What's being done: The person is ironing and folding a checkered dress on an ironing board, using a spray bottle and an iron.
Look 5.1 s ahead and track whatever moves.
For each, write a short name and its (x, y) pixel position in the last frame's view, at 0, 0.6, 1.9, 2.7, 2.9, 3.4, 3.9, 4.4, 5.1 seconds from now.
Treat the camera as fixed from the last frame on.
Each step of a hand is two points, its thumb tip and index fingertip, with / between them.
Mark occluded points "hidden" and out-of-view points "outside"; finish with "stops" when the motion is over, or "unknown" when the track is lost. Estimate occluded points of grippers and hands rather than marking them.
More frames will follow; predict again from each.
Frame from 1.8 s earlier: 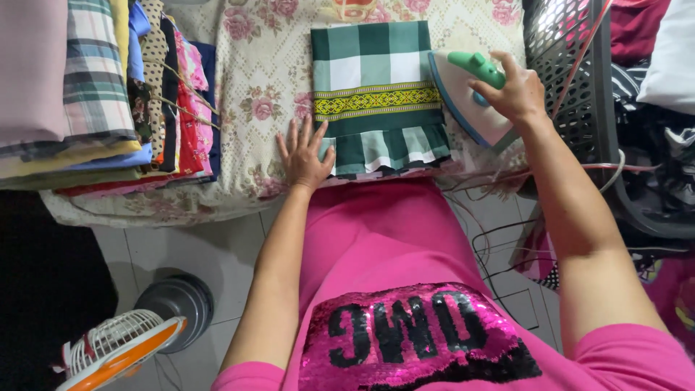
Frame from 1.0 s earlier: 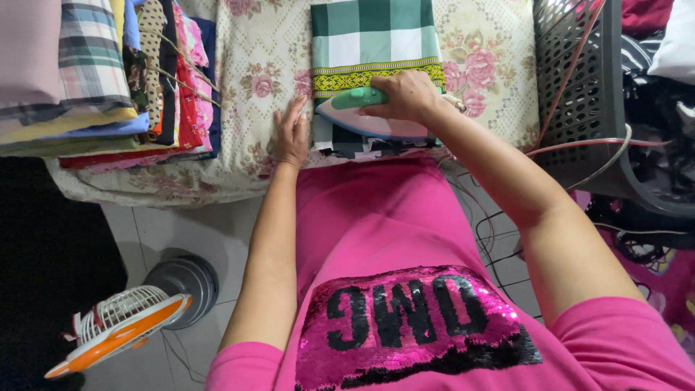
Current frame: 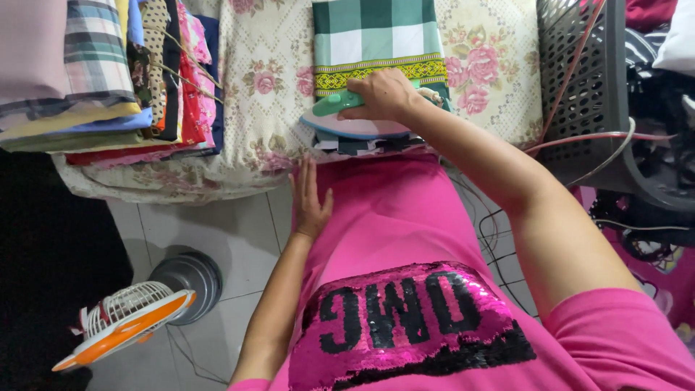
green and white iron: (364, 115) (398, 119) (469, 100) (432, 65) (432, 64) (437, 72) (396, 49) (393, 51) (372, 55)
left hand: (328, 190)/(313, 163) (325, 159)/(302, 131) (396, 144)/(404, 120) (327, 120)/(319, 90) stops
right hand: (339, 123)/(362, 97) (385, 130)/(395, 103) (473, 89)/(483, 65) (433, 38)/(447, 23) (434, 40)/(449, 24) (435, 42)/(448, 27) (391, 21)/(407, 5) (389, 28)/(403, 13) (365, 30)/(380, 10)

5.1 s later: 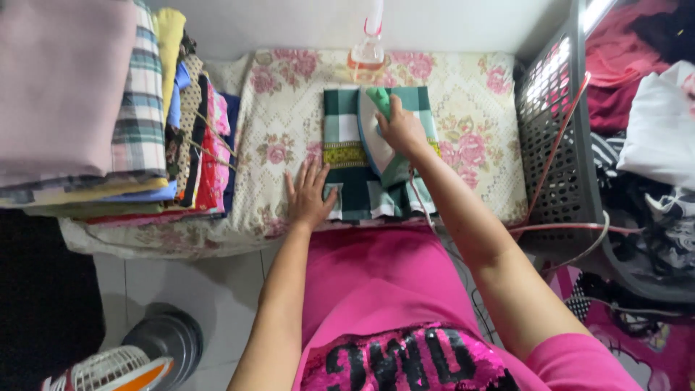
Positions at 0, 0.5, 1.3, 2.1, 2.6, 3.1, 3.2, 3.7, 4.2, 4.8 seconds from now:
green and white iron: (382, 135) (378, 137) (369, 147) (350, 137) (352, 154) (350, 173) (350, 175) (375, 169) (387, 138) (426, 139)
left hand: (337, 188)/(330, 162) (335, 187)/(329, 161) (335, 187)/(329, 162) (336, 187)/(327, 162) (335, 187)/(323, 158) (333, 193)/(314, 153) (334, 194)/(314, 153) (334, 193)/(322, 156) (333, 193)/(333, 163) (333, 192)/(334, 164)
right hand: (378, 115)/(391, 100) (372, 121)/(384, 104) (364, 131)/(372, 112) (342, 125)/(352, 107) (345, 140)/(353, 122) (342, 160)/(347, 138) (342, 162)/(347, 140) (368, 154)/(374, 134) (379, 121)/(390, 103) (423, 121)/(436, 109)

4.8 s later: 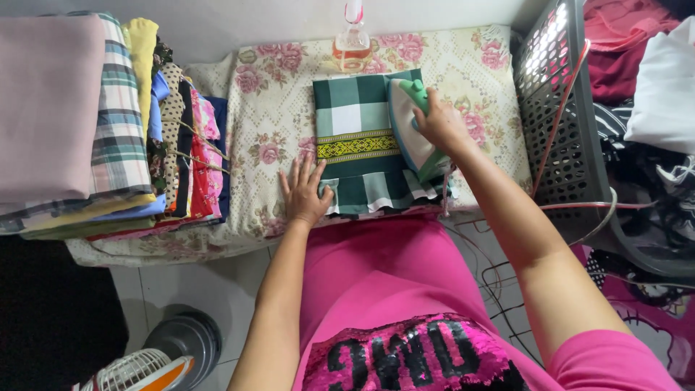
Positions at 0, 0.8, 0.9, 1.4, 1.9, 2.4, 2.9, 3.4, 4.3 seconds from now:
green and white iron: (417, 127) (424, 115) (423, 124) (427, 122) (426, 120) (431, 122) (432, 121) (400, 118) (385, 138)
right hand: (412, 108)/(425, 94) (421, 95)/(436, 83) (420, 104)/(435, 92) (425, 100)/(440, 89) (425, 100)/(440, 88) (429, 100)/(444, 89) (432, 102)/(448, 91) (391, 100)/(406, 86) (377, 121)/(389, 104)

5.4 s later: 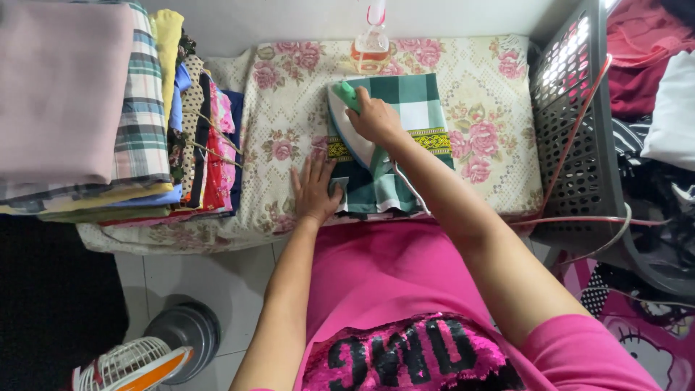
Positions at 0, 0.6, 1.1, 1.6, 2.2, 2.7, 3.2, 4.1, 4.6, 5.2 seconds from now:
green and white iron: (358, 127) (388, 156) (385, 189) (393, 188) (485, 165) (505, 150) (505, 150) (401, 162) (379, 146) (438, 154)
green checkered dress with yellow trim: (388, 142) (388, 142) (388, 142) (388, 142) (388, 142) (388, 142) (388, 180) stops
left hand: (338, 185)/(335, 157) (340, 185)/(319, 146) (316, 172)/(301, 147) (306, 174)/(299, 155) (338, 183)/(317, 158) (350, 178)/(330, 150) (343, 213)/(328, 178) (346, 183)/(322, 152) stops
right hand: (348, 111)/(358, 93) (389, 158)/(372, 131) (389, 190)/(366, 170) (391, 190)/(373, 165) (489, 159)/(494, 132) (432, 178)/(457, 152) (454, 202)/(463, 174) (389, 158)/(402, 140) (362, 138)/(385, 126) (429, 135)/(451, 130)

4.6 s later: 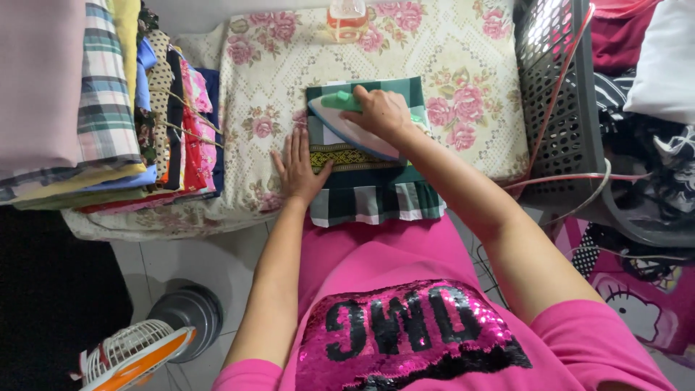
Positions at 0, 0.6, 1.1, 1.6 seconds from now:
green and white iron: (361, 123) (421, 128) (409, 136) (370, 135)
right hand: (341, 115)/(365, 102) (410, 109)/(433, 103) (401, 141)/(410, 120) (351, 131)/(372, 114)

